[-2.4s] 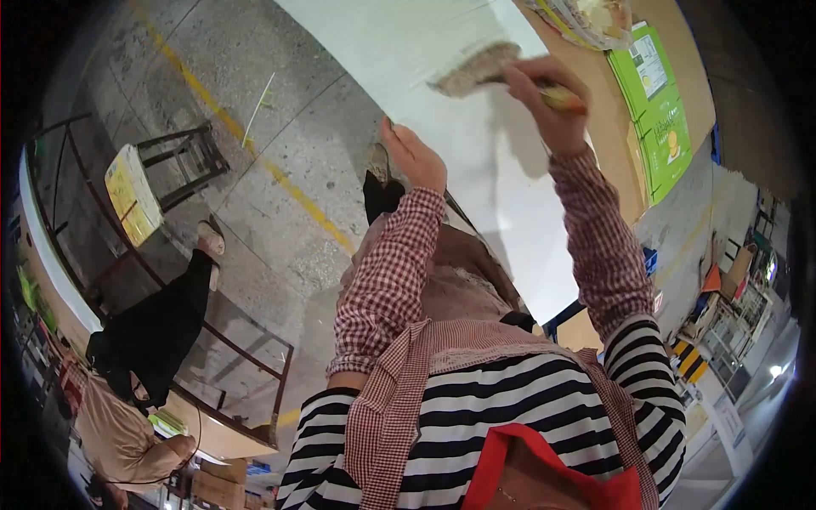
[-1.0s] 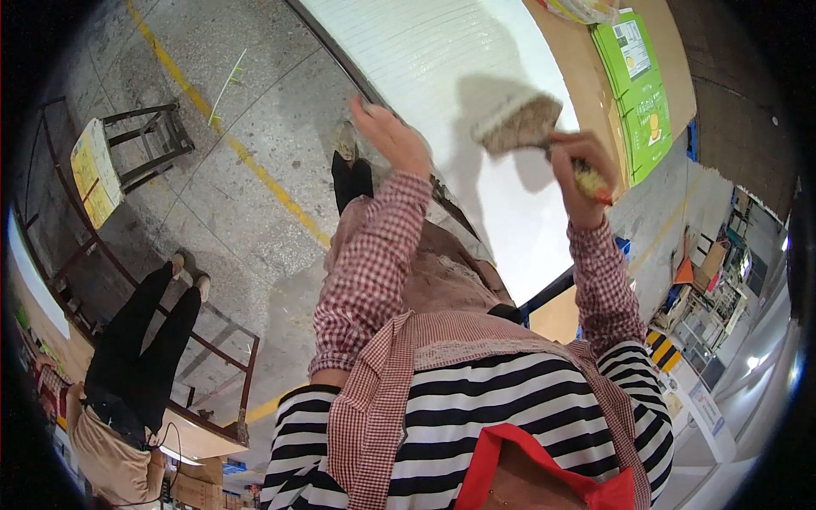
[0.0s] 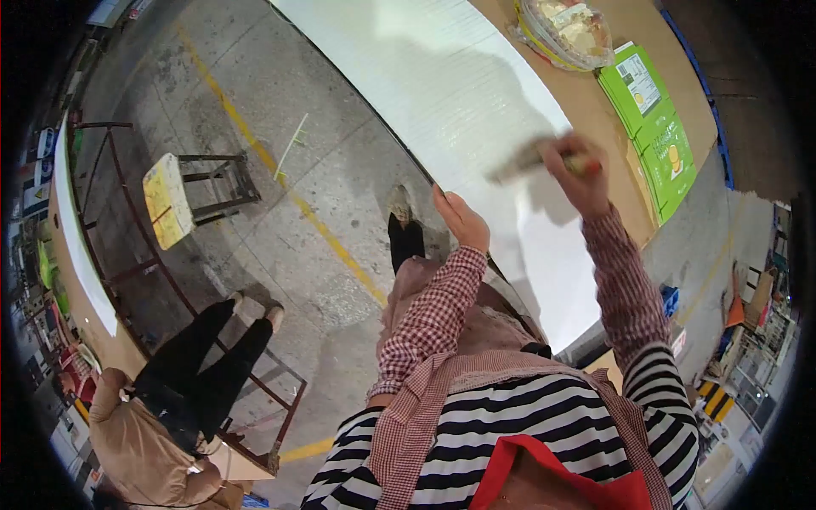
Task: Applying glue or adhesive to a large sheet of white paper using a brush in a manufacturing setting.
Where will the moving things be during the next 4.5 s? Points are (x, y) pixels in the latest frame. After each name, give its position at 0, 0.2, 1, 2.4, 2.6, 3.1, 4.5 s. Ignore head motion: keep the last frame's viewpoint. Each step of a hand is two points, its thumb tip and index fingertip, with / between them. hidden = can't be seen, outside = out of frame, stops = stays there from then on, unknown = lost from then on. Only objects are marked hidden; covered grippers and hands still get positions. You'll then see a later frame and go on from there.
wide glue brush with red-tipped handle: (542, 157) (484, 99) (615, 154) (580, 190) (580, 158) (562, 127) (583, 216)
right hand: (544, 154)/(551, 156) (487, 100)/(496, 100) (640, 159)/(628, 151) (592, 174)/(592, 182) (588, 153)/(588, 161) (568, 121)/(569, 126) (595, 213)/(597, 215)

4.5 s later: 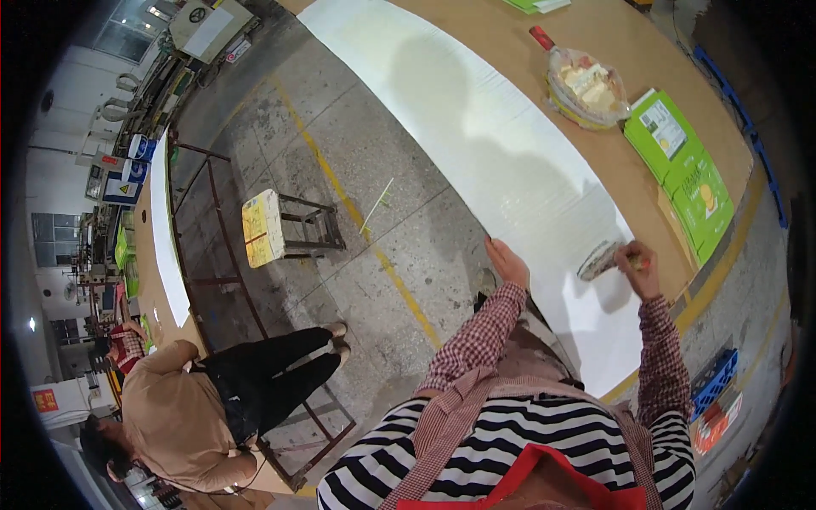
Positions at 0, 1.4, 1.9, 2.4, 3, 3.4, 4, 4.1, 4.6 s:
wide glue brush with red-tipped handle: (609, 259) (496, 103) (503, 142) (597, 172) (609, 82) (624, 88) (629, 83) (629, 80) (652, 106)
right hand: (620, 255)/(623, 257) (505, 110)/(513, 110) (511, 151)/(516, 147) (620, 170)/(620, 168) (614, 68)/(620, 72) (619, 79)/(625, 83) (644, 73)/(645, 76) (645, 73)/(645, 75) (663, 99)/(663, 100)

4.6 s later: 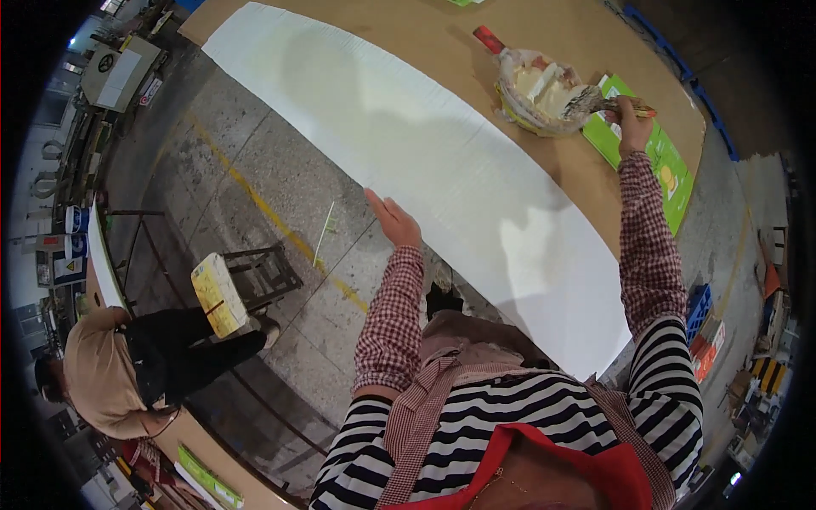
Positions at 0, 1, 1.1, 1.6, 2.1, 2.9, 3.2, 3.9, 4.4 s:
wide glue brush with red-tipped handle: (606, 105) (593, 289) (593, 295) (604, 296) (627, 340) (590, 297) (571, 281) (594, 270) (596, 262)
left hand: (386, 200)/(366, 192) (547, 338)/(544, 335) (546, 339)/(546, 333) (559, 359)/(559, 349) (566, 358)/(568, 352) (502, 318)/(498, 310) (498, 297)/(497, 292) (498, 299)/(499, 293) (502, 305)/(482, 298)
right hand: (618, 97)/(617, 97) (592, 293)/(598, 293) (594, 295)/(599, 296) (604, 294)/(608, 294) (625, 332)/(630, 332) (590, 291)/(599, 293) (578, 280)/(585, 280) (599, 265)/(602, 267) (603, 258)/(605, 259)

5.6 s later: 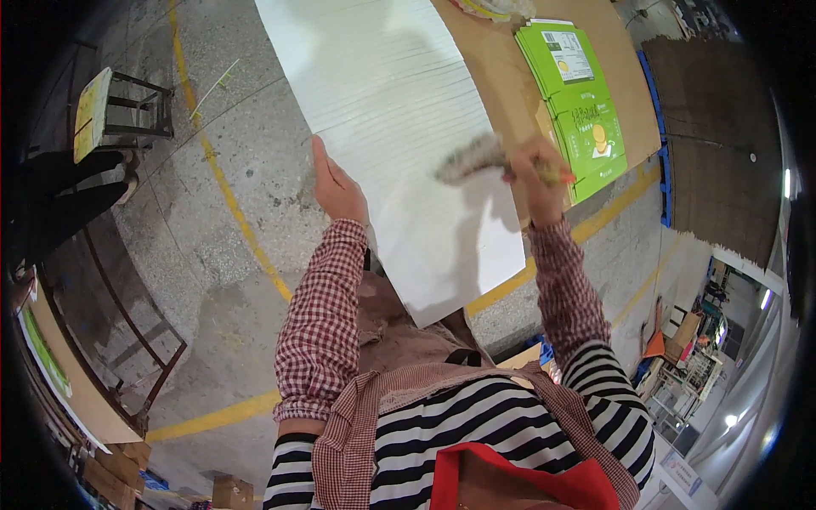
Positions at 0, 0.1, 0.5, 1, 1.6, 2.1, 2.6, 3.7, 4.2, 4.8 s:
wide glue brush with red-tipped handle: (497, 161) (479, 108) (461, 157) (407, 143) (393, 113) (417, 157) (417, 143) (429, 192) (446, 229) (463, 272)
left hand: (330, 159)/(315, 139) (332, 159)/(317, 139) (330, 162)/(316, 140) (334, 159)/(317, 137) (335, 155)/(318, 134) (334, 157)/(318, 135) (335, 154)/(320, 131) (392, 258)/(389, 256) (391, 260)/(396, 266) (389, 261)/(393, 267)
right hand: (511, 155)/(516, 164) (497, 103)/(502, 110) (462, 132)/(477, 145) (406, 133)/(423, 136) (398, 118)/(409, 119) (429, 165)/(436, 170) (426, 156)/(434, 158) (436, 194)/(444, 196) (448, 231)/(458, 232) (468, 281)/(473, 281)

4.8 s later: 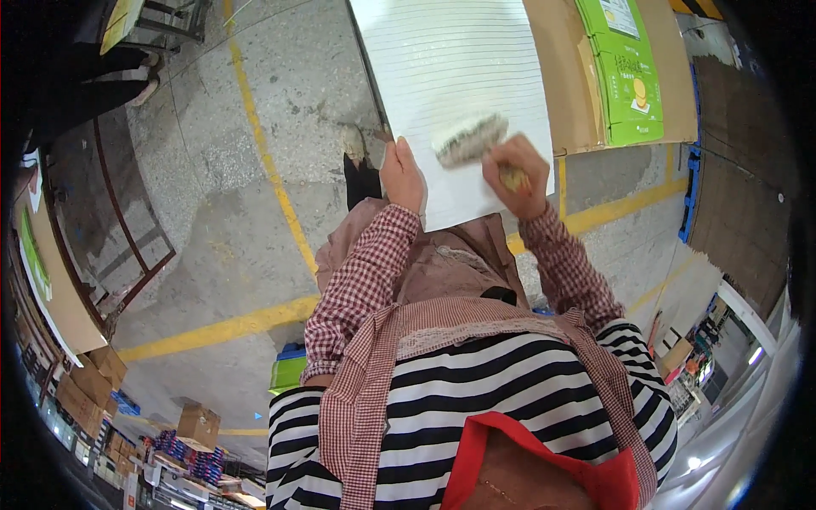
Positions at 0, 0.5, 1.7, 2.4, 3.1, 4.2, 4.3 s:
wide glue brush with red-tipped handle: (485, 149) (542, 68) (540, 122) outside (526, 45) (515, 133) (510, 119)
left hand: (401, 141)/(405, 154) (367, 61)/(369, 71) (362, 60)/(377, 56) (370, 69)/(381, 68) (368, 67)/(379, 67) (390, 121)/(395, 128) (398, 142)/(401, 148)
right hand: (489, 162)/(495, 162) (556, 68)/(558, 73) (552, 122)/(552, 129) outside (538, 49)/(540, 59) (523, 142)/(529, 147) (517, 127)/(524, 132)

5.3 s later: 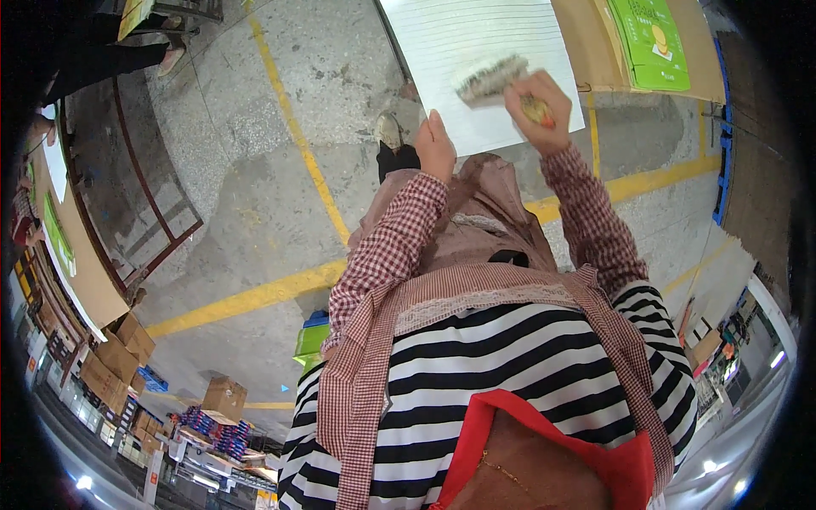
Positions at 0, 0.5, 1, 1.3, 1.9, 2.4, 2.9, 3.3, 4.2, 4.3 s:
wide glue brush with red-tipped handle: (509, 88) (515, 104) (535, 136) (593, 116) (560, 60) (573, 103) (570, 106) (573, 113) (558, 131) (549, 79)
left hand: (431, 113)/(446, 128) (429, 113)/(440, 132) (425, 114)/(440, 128) (422, 111)/(437, 117) (427, 103)/(439, 128) (427, 106)/(439, 122) (427, 105)/(437, 117) (423, 104)/(433, 116) (424, 109)/(437, 123) (429, 111)/(437, 130)
right hand: (510, 93)/(518, 93) (522, 113)/(528, 113) (540, 138)/(545, 138) (620, 133)/(610, 125) (571, 62)/(566, 60) (580, 103)/(581, 108) (583, 106)/(582, 113) (588, 112)/(586, 119) (561, 125)/(566, 126) (557, 83)/(562, 82)

